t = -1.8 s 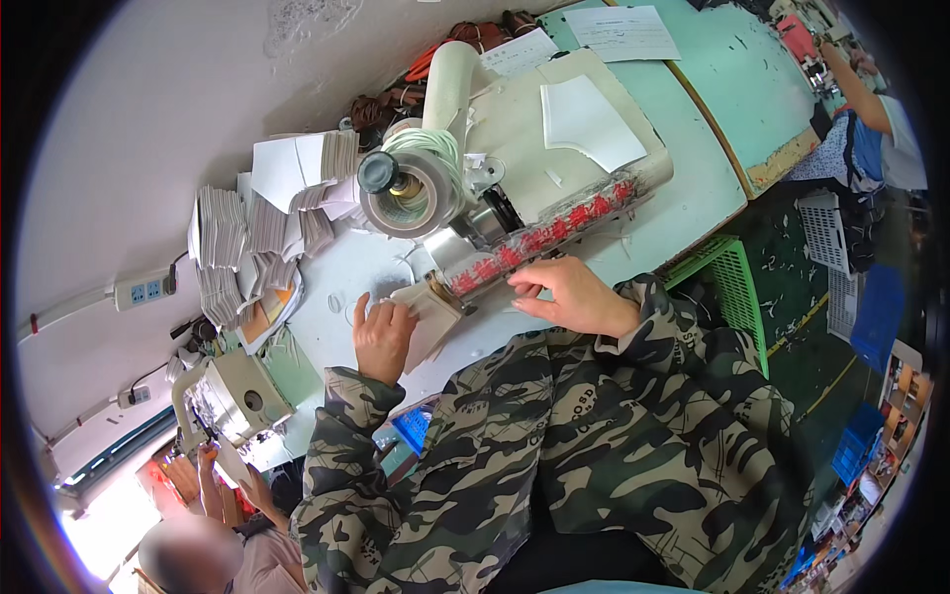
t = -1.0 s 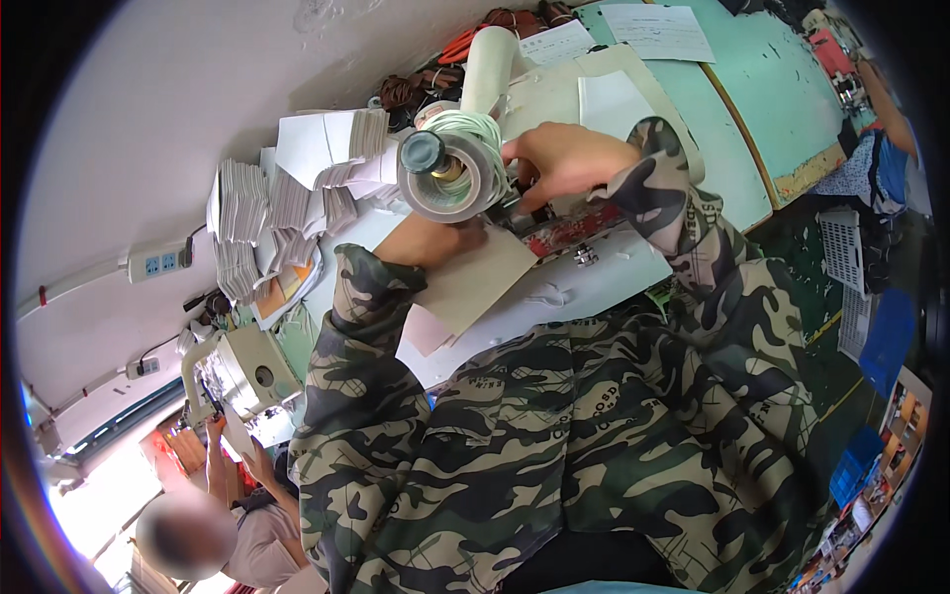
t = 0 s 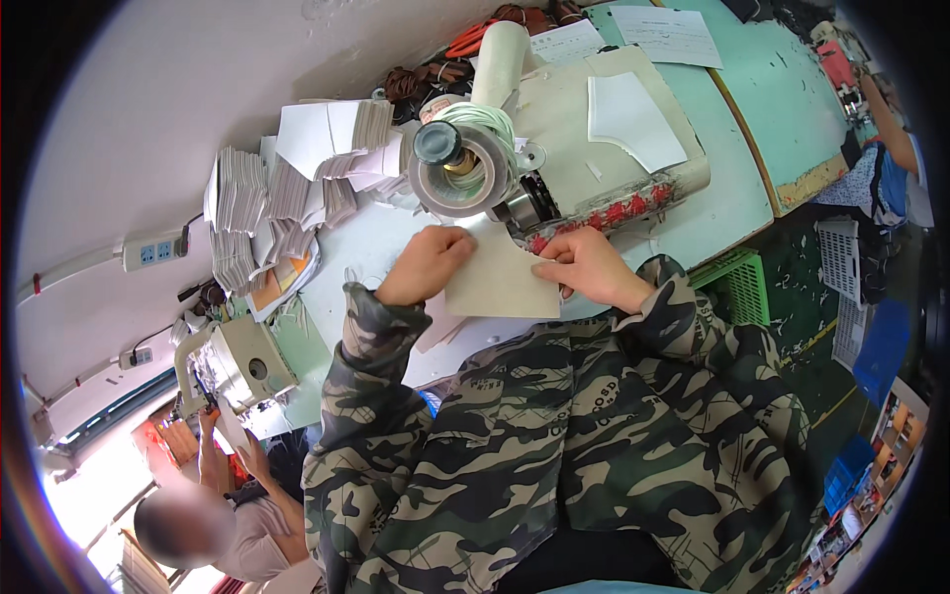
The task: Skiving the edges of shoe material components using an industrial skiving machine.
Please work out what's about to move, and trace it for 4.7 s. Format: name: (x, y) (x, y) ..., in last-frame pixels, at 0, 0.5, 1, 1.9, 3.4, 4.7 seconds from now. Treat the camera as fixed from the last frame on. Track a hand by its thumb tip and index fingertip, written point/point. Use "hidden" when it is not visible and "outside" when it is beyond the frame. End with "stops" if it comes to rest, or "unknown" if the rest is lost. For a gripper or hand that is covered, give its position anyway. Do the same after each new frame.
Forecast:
beige shoe material piece: (497, 278) (638, 113) (642, 115) (642, 115) hidden hidden
beige shoe material piece: hidden (447, 300) (448, 301) (540, 251) (650, 116) (650, 116)
beige shoe material piece: hidden hidden hidden hidden (457, 308) (558, 246)
left hand: (469, 245)/(468, 250) (429, 300)/(420, 284) (428, 296)/(418, 286) (503, 216)/(513, 189) (425, 309)/(417, 299) (496, 257)/(515, 269)
right hand: (540, 273)/(542, 272) (652, 170)/(654, 145) (547, 289)/(545, 266) (547, 202)/(533, 173) (409, 181)/(406, 116) (571, 221)/(573, 204)

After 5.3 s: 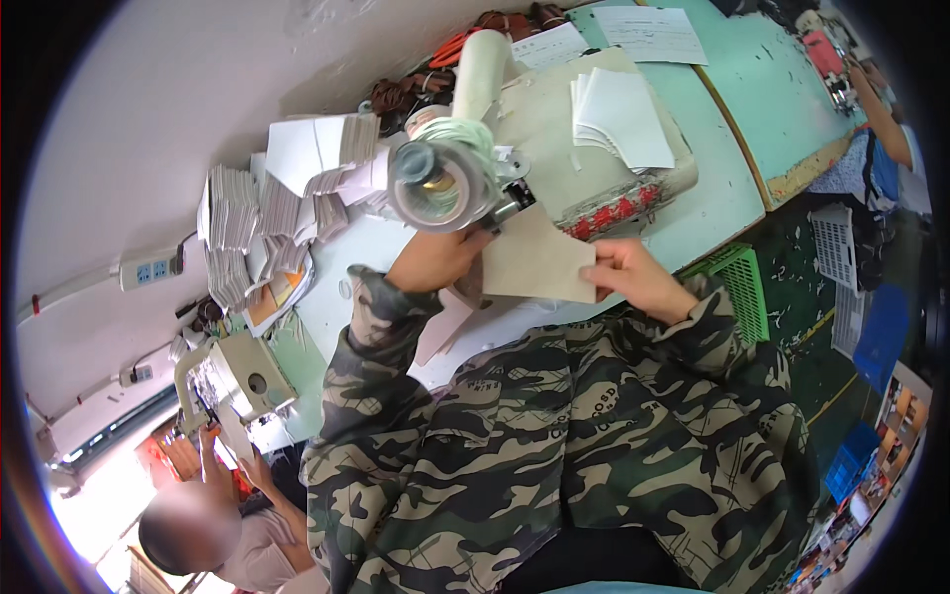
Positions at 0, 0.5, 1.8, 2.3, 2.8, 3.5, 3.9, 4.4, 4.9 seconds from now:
beige shoe material piece: (534, 260) (632, 112) (632, 112) hidden hidden hidden hidden hidden hidden
beige shoe material piece: hidden (437, 312) (501, 295) (614, 128) (620, 111) stops
beige shoe material piece: hidden hidden hidden (432, 321) (434, 313) (473, 323) (466, 280) (515, 251) (535, 229)
left hand: (491, 237)/(477, 250) (418, 314)/(408, 299) (465, 274)/(475, 285) (426, 261)/(415, 256) (413, 314)/(407, 303) (465, 296)/(466, 296) (460, 238)/(465, 213) (478, 235)/(462, 258) (470, 235)/(456, 234)
right hand: (585, 266)/(575, 271) (563, 246)/(563, 217) (538, 272)/(541, 265) (654, 156)/(650, 132) (536, 278)/(533, 258) (517, 297)/(512, 281) (527, 237)/(522, 202) (532, 218)/(520, 184) (516, 189)/(507, 169)

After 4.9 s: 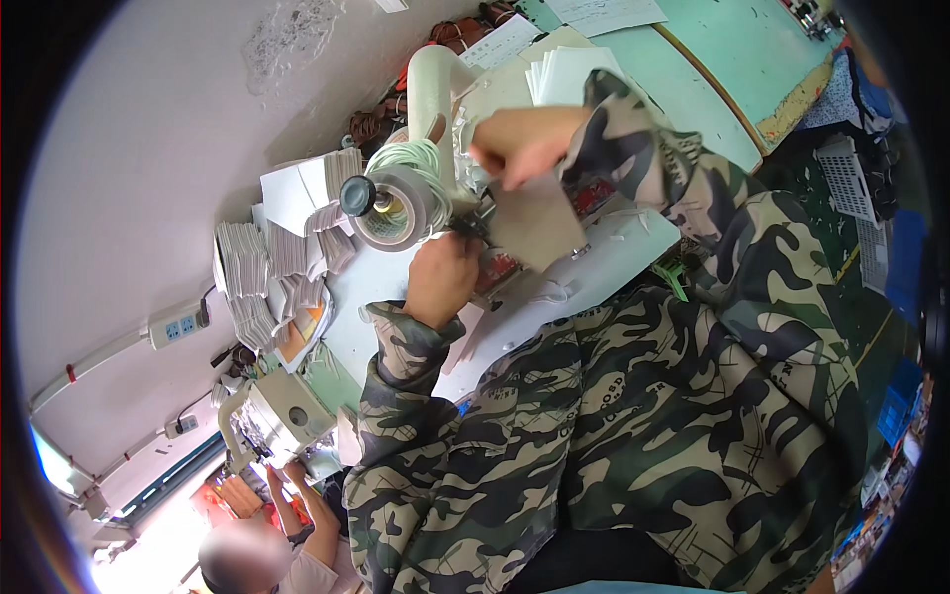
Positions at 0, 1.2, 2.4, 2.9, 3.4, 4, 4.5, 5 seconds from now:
beige shoe material piece: (534, 223) (597, 83) (599, 89) (599, 89) (599, 89) hidden hidden hidden
beige shoe material piece: hidden (454, 320) (540, 232) (543, 271) (498, 290) (603, 76) (610, 85) (610, 85)
beige shoe material piece: hidden hidden hidden hidden hidden (454, 323) (448, 326) (504, 269)
left hand: (475, 239)/(462, 240) (435, 330)/(426, 311) (479, 251)/(481, 241) (498, 269)/(500, 259) (462, 255)/(462, 258) (437, 300)/(422, 287) (439, 335)/(438, 322) (483, 228)/(474, 228)
right hand: (510, 187)/(499, 169) (613, 159)/(607, 123) (535, 193)/(510, 161) (553, 263)/(555, 234) (535, 279)/(538, 283) (648, 117)/(641, 91) (546, 251)/(545, 234) (534, 230)/(515, 191)

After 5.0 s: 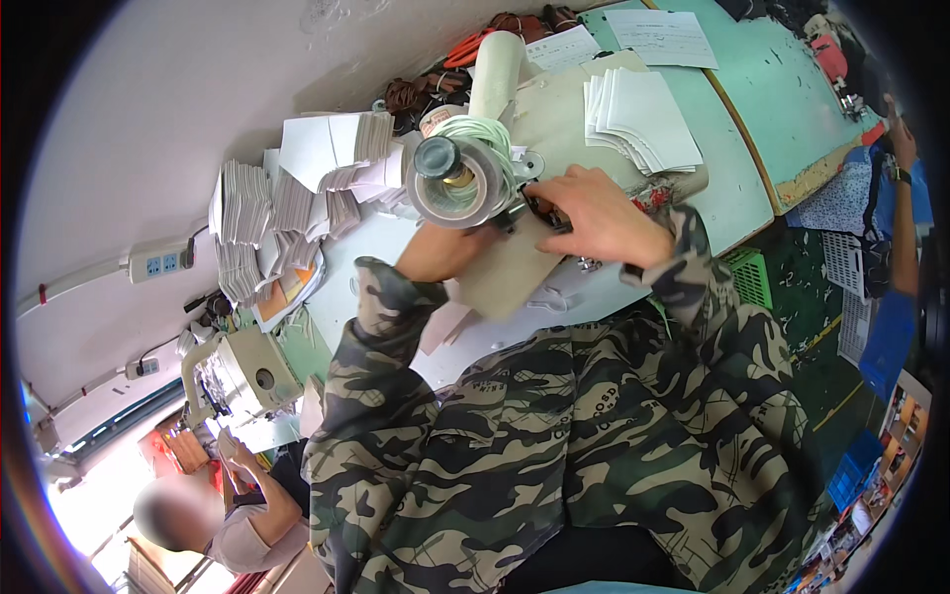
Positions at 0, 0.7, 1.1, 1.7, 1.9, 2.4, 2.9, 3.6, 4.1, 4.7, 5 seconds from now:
beige shoe material piece: (506, 270) (497, 286) (653, 87) (654, 110) stops
beige shoe material piece: hidden hidden (444, 306) (444, 306) (444, 306) (444, 306) (444, 306) (444, 306) (474, 325) (477, 283) (560, 229)
left hand: (497, 226)/(486, 224) (472, 244)/(469, 248) (429, 274)/(418, 258) (425, 304)/(419, 288) (426, 302)/(419, 285) (425, 301)/(418, 285) (425, 299)/(417, 283) (424, 299)/(412, 290) (450, 302)/(455, 299) (469, 249)/(470, 242) (491, 237)/(482, 240)
right hand: (546, 237)/(535, 196) (540, 278)/(542, 268) (675, 152)/(674, 132) (532, 202)/(542, 194) (521, 229)/(530, 219) (528, 242)/(538, 229) (515, 225)/(516, 196) (524, 191)/(526, 183) (566, 307)/(564, 294) (546, 241)/(532, 207) (547, 189)/(536, 167)

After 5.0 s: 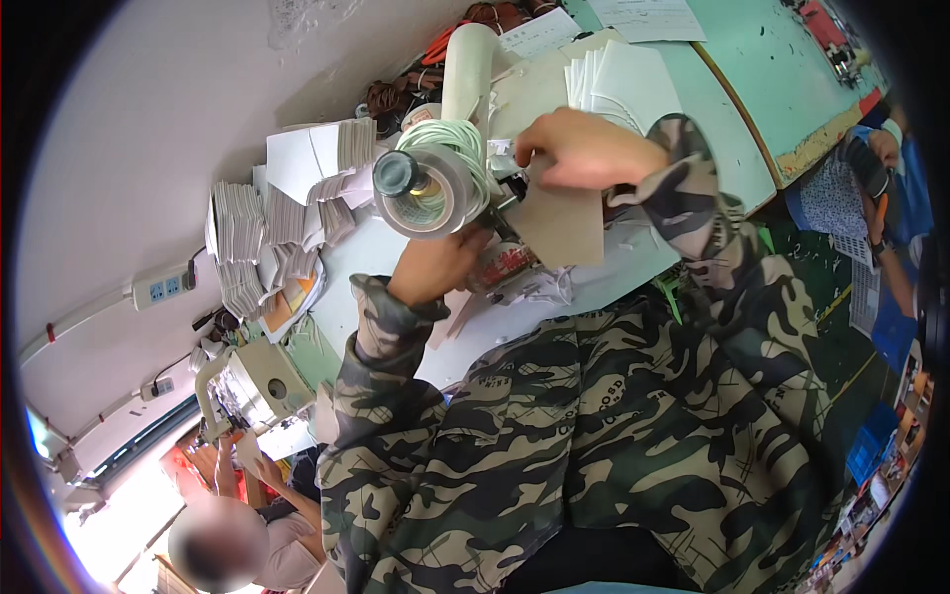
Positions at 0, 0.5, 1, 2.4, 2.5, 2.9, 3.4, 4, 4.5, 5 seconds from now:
beige shoe material piece: (558, 220) (499, 282) (641, 88) (597, 99) (597, 99) (597, 99) (597, 99) (569, 80) (577, 86) (577, 86)
beige shoe material piece: hidden hidden (436, 293) (436, 293) (436, 293) (436, 293) (436, 293) (419, 292) (455, 283) (506, 234)
left hand: (489, 231)/(481, 234) (469, 243)/(465, 241) (428, 300)/(420, 275) (412, 203)/(428, 212) (412, 199)/(427, 210) (410, 195)/(425, 211) (402, 262)/(395, 239) (405, 295)/(395, 273) (446, 250)/(447, 252) (459, 214)/(457, 215)
right hand: (543, 179)/(531, 157) (540, 267)/(545, 263) (653, 153)/(658, 111) (563, 257)/(565, 259) (561, 252)/(568, 256) (554, 247)/(567, 251) (569, 216)/(576, 157) (549, 123)/(571, 43) (486, 251)/(490, 258) (501, 191)/(480, 156)

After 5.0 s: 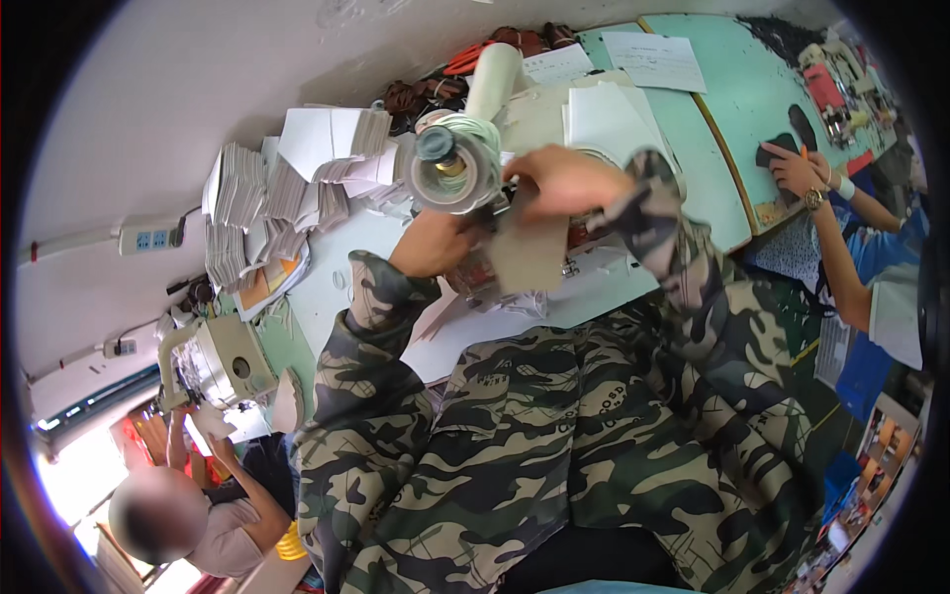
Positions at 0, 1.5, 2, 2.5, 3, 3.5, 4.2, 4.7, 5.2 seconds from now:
beige shoe material piece: (528, 249) (632, 124) (605, 123) (618, 129) (618, 129) (618, 129) hidden hidden hidden
beige shoe material piece: hidden (423, 297) (418, 305) (464, 305) (543, 239) (484, 288) (621, 129) stops
beige shoe material piece: hidden hidden hidden hidden hidden hidden (421, 297) (471, 296) (532, 246)
left hand: (484, 225)/(479, 226) (405, 295)/(399, 286) (405, 301)/(399, 288) (465, 269)/(458, 273) (482, 234)/(474, 241) (454, 250)/(451, 255) (409, 294)/(399, 289) (464, 265)/(460, 264) (476, 233)/(479, 216)
right hand: (527, 209)/(510, 174) (578, 217)/(593, 179) (594, 167)/(617, 127) (499, 290)/(503, 289) (531, 201)/(521, 174) (512, 270)/(517, 262) (565, 240)/(570, 209) (505, 286)/(504, 282) (525, 202)/(517, 178)

